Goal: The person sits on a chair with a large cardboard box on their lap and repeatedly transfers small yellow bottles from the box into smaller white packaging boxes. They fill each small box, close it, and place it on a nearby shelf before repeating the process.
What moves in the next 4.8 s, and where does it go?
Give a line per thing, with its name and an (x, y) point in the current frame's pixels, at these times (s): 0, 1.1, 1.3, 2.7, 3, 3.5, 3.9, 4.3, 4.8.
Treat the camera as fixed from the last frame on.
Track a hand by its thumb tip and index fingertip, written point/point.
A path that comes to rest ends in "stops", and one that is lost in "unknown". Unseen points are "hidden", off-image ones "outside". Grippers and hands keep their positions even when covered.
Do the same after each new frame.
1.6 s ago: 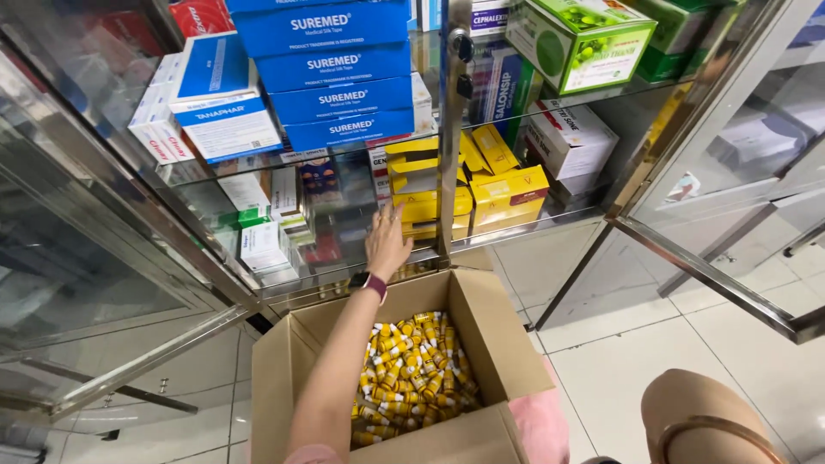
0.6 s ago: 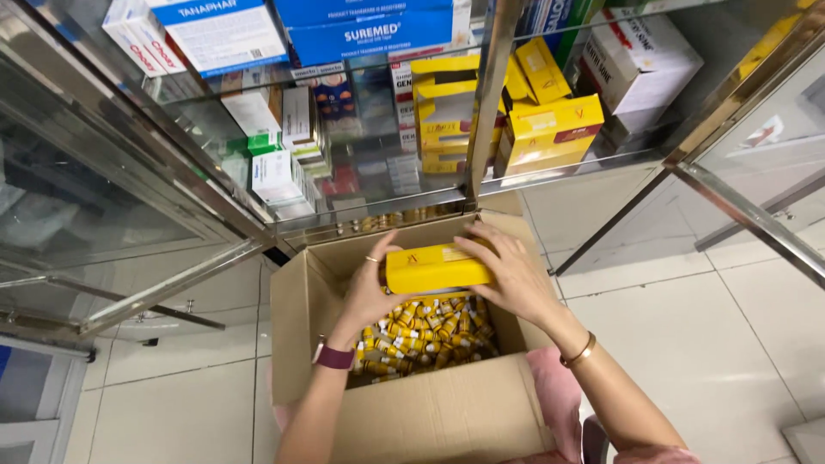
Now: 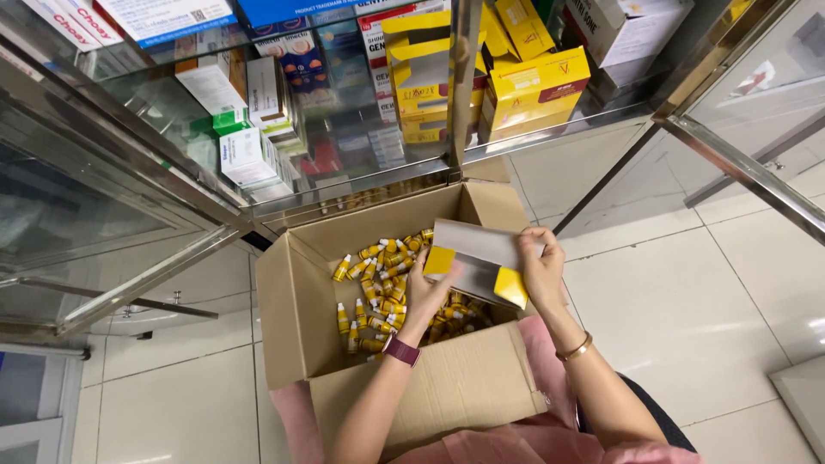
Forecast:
small yellow carton with white interior: (478, 264) (494, 265) (493, 266) (514, 248) (511, 251) stops
small yellow bottle with white cap: hidden hidden hidden (411, 242) (436, 231) (469, 250) stops
small yellow bottle with white cap: hidden hidden hidden hidden hidden hidden hidden (409, 277) (401, 252)
left hand: (453, 267)/(439, 250) (441, 258)/(442, 254) (438, 255)/(444, 255) (400, 221)/(411, 228) (454, 225)/(453, 223) (477, 249)/(467, 240) (412, 272)/(412, 263) (413, 273)/(411, 269) (398, 232)/(406, 244)
right hand: (523, 238)/(522, 237) (560, 276)/(534, 249) (529, 300)/(531, 250) (528, 296)/(560, 242) (525, 299)/(553, 242) stops

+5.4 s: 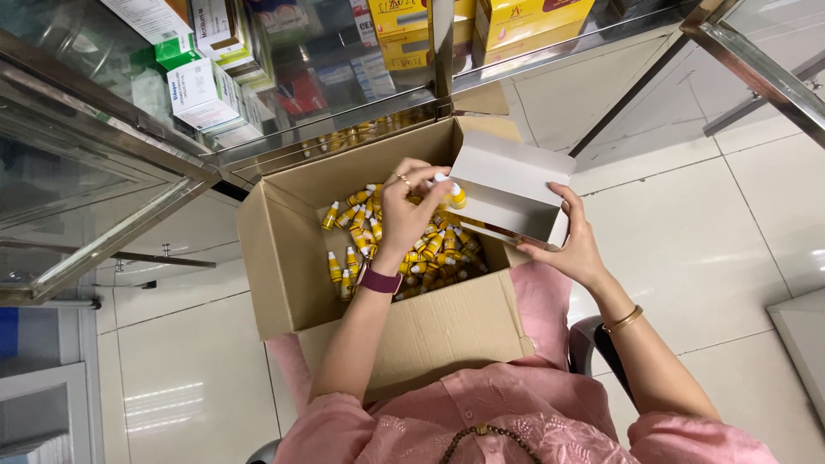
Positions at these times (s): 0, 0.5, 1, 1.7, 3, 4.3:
small yellow bottle with white cap: (432, 184) (448, 206) (448, 213) (451, 210) hidden (449, 211)
small yellow bottle with white cap: hidden hidden hidden (383, 206) (470, 200) (472, 201)
left hand: (449, 183)/(446, 173) (458, 204)/(451, 197) (388, 196)/(388, 194) (386, 197)/(390, 200) (483, 201)/(473, 191) (396, 206)/(392, 203)

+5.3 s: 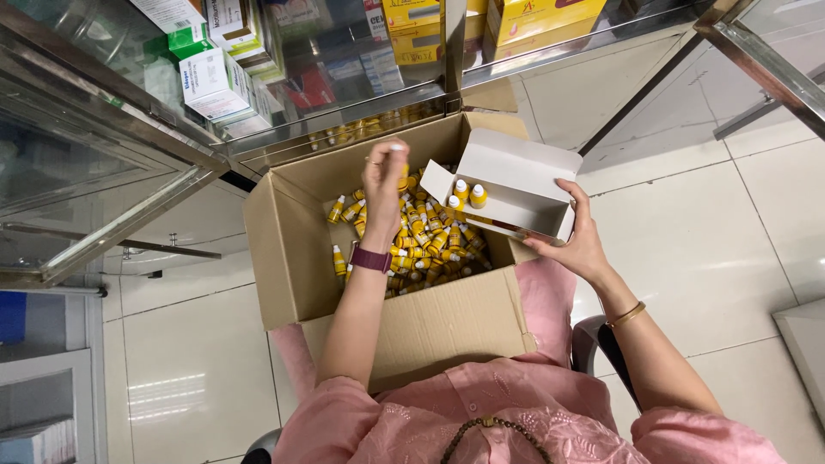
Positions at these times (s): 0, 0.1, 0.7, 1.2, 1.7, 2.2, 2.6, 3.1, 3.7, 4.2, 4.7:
small yellow bottle with white cap: (400, 165) (421, 166) (473, 203) (471, 213) stops
small yellow bottle with white cap: hidden hidden hidden hidden hidden (348, 192) (352, 168) (399, 168) (490, 197) stops
left hand: (402, 152)/(407, 150) (438, 165)/(435, 158) (486, 208)/(473, 193) (433, 154)/(428, 163) (377, 235)/(358, 228) (355, 194)/(341, 195) (349, 164)/(356, 155) (398, 152)/(407, 156) (497, 202)/(488, 193) (425, 151)/(424, 153) (422, 215)/(413, 209)

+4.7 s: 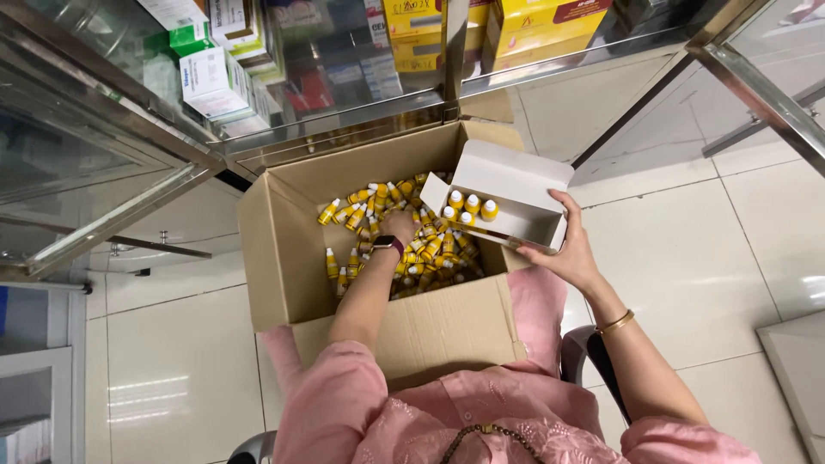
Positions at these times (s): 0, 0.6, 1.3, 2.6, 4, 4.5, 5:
small yellow bottle with white cap: hidden (390, 183) (471, 192) (481, 220) (480, 222) hidden hidden
small yellow bottle with white cap: hidden hidden hidden hidden (382, 174) (503, 204) hidden
left hand: (418, 221)/(410, 215) (393, 168)/(394, 174) (465, 187)/(462, 177) (347, 244)/(340, 240) (380, 156)/(391, 159) (515, 209)/(513, 197) (509, 203)/(503, 189)

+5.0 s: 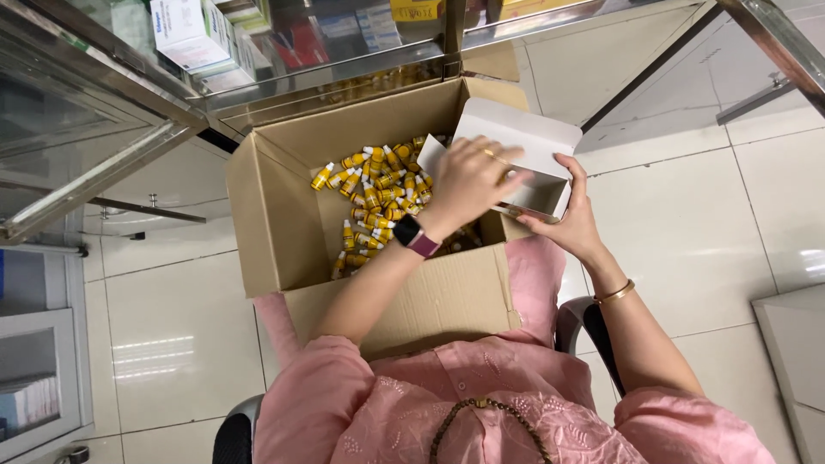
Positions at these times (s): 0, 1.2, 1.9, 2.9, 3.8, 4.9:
small yellow bottle with white cap: hidden (390, 151) (418, 138) (505, 193) stops
small yellow bottle with white cap: hidden hidden hidden hidden (400, 160) (531, 170)
left hand: (516, 171)/(511, 155) (402, 161)/(397, 158) (422, 123)/(426, 130) (450, 132)/(448, 133) (408, 160)/(405, 160) (531, 169)/(523, 154)

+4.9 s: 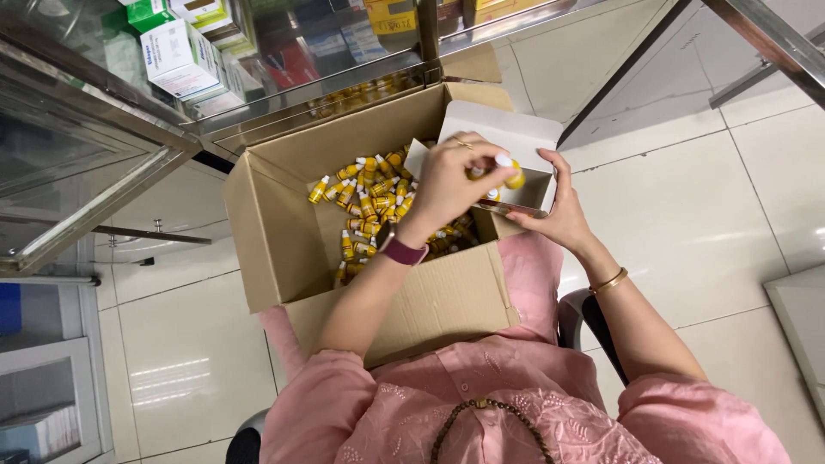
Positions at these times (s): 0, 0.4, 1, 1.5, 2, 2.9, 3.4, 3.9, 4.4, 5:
small yellow bottle with white cap: (511, 170) (517, 182) (514, 183) (511, 187) (517, 180) (515, 175) (515, 181) stops
small yellow bottle with white cap: hidden hidden hidden (425, 214) (371, 159) (507, 190) (507, 200) stops
small yellow bottle with white cap: hidden hidden hidden hidden hidden hidden hidden hidden (344, 158) (488, 169)
left hand: (510, 169)/(502, 155) (519, 184)/(516, 172) (372, 144)/(375, 151) (426, 225)/(420, 208) (369, 147)/(375, 147) (518, 194)/(512, 182) (408, 142)/(408, 148) (373, 231)/(382, 222) (338, 143)/(346, 136) (500, 173)/(499, 159)

